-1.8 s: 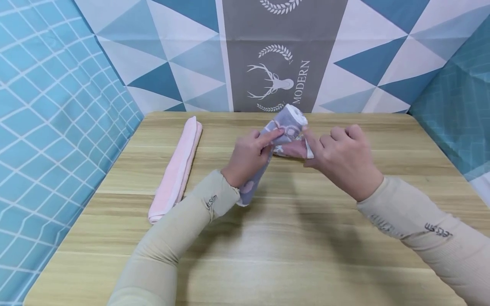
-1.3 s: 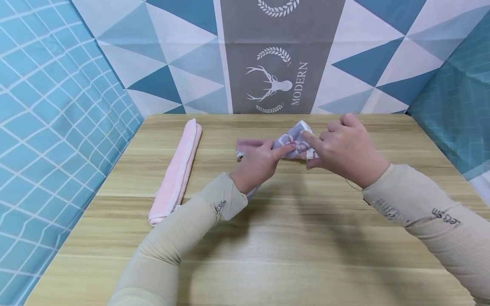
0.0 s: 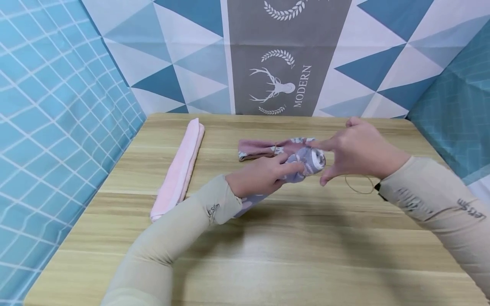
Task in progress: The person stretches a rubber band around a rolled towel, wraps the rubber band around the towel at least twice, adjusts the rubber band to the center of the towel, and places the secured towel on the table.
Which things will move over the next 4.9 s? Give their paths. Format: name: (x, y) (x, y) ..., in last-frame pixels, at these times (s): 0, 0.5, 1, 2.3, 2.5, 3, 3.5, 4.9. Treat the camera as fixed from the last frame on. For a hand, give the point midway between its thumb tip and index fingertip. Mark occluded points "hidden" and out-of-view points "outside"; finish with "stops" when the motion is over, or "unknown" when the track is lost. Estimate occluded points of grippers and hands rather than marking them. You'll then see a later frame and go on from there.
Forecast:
rolled purple patterned towel: (280, 177) (282, 185) (280, 183) (272, 163) (266, 157) (255, 152) (256, 157) (268, 166)
thin tan rubber band: (314, 160) (307, 173) (299, 158) (291, 140) (280, 144) (279, 151) (287, 142) (297, 159)
left hand: (292, 175) (284, 179) (283, 161) (277, 137) (267, 129) (253, 122) (256, 128) (271, 132)
right hand: (311, 168) (318, 172) (291, 159) (288, 147) (282, 155) (301, 169) (316, 136) (308, 188)

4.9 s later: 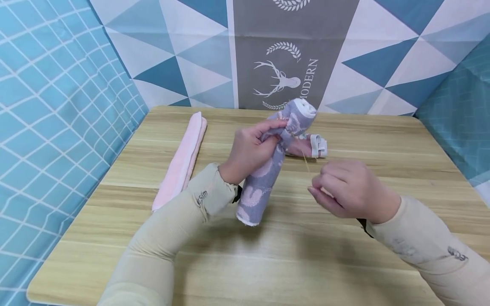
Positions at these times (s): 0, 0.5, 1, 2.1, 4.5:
rolled purple patterned towel: (272, 163) (262, 158) (264, 157) (275, 189) (295, 166)
thin tan rubber band: (303, 156) (299, 146) (304, 137) (306, 158) (310, 138)
left hand: (276, 128) (267, 125) (268, 124) (297, 160) (295, 139)
right hand: (314, 187) (341, 162) (343, 131) (304, 164) (318, 128)

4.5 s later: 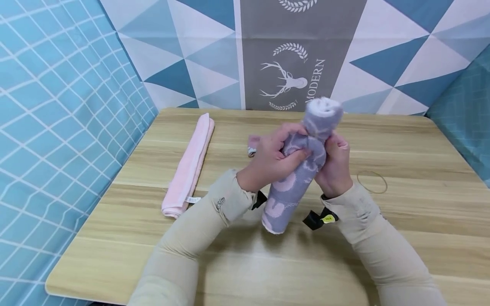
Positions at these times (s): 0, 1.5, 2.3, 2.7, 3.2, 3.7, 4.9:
rolled purple patterned towel: (301, 166) (297, 155) (295, 172) (296, 165) (300, 180) (296, 177) (308, 177)
thin tan rubber band: (316, 139) (286, 139) (288, 147) (288, 150) (283, 157) (280, 156) (299, 158)
left hand: (301, 139) (276, 132) (282, 155) (283, 141) (285, 140) (284, 136) (289, 160)
right hand: (324, 129) (299, 168) (298, 181) (296, 150) (283, 150) (283, 154) (300, 168)

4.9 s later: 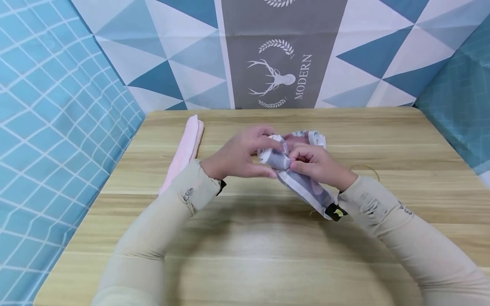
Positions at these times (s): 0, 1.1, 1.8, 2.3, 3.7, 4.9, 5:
rolled purple patterned towel: (297, 177) (291, 188) (292, 193) (287, 175) (275, 174) (281, 191) (281, 191)
thin tan rubber band: (286, 158) (270, 173) (269, 173) hidden (273, 157) (269, 173) (269, 174)
left hand: (277, 160) (263, 161) (265, 159) (261, 144) (264, 147) (261, 148) (259, 145)
right hand: (288, 168) (271, 170) (272, 177) (287, 187) (279, 157) (276, 180) (278, 183)

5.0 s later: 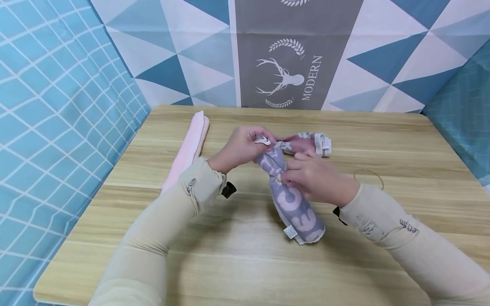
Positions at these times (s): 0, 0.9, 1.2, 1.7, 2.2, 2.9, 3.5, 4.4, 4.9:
rolled purple patterned towel: (288, 192) (295, 177) (292, 188) (282, 184) (282, 185) (276, 178) (277, 183) (283, 159) (283, 180)
thin tan rubber band: (276, 174) (292, 170) (286, 172) (275, 174) (272, 178) (271, 180) (274, 183) (287, 165) (281, 175)
left hand: (267, 145) (278, 161) (289, 170) (264, 153) (263, 149) (264, 150) (258, 150) (257, 133) (264, 146)
right hand: (285, 184) (293, 169) (289, 177) (283, 171) (275, 172) (273, 173) (279, 186) (287, 169) (283, 180)

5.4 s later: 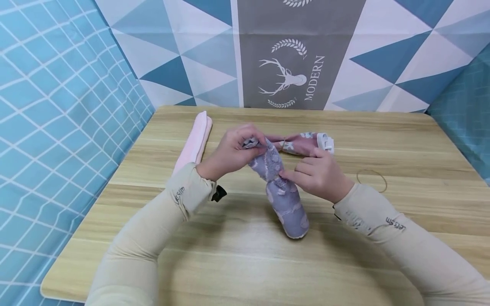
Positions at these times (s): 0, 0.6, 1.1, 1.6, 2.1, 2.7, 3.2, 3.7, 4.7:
rolled purple patterned towel: (279, 187) (277, 189) (273, 185) (273, 176) (273, 153) (279, 148) (289, 166) (286, 171) (284, 162)
thin tan rubber band: (276, 178) (272, 179) (271, 177) (272, 178) (280, 161) (290, 153) (294, 166) (292, 171) (289, 162)
left hand: (260, 148) (258, 147) (264, 142) (258, 129) (239, 118) (235, 120) (251, 162) (251, 166) (266, 157)
right hand: (280, 172) (279, 172) (277, 174) (282, 186) (284, 163) (307, 165) (316, 166) (313, 172) (306, 166)

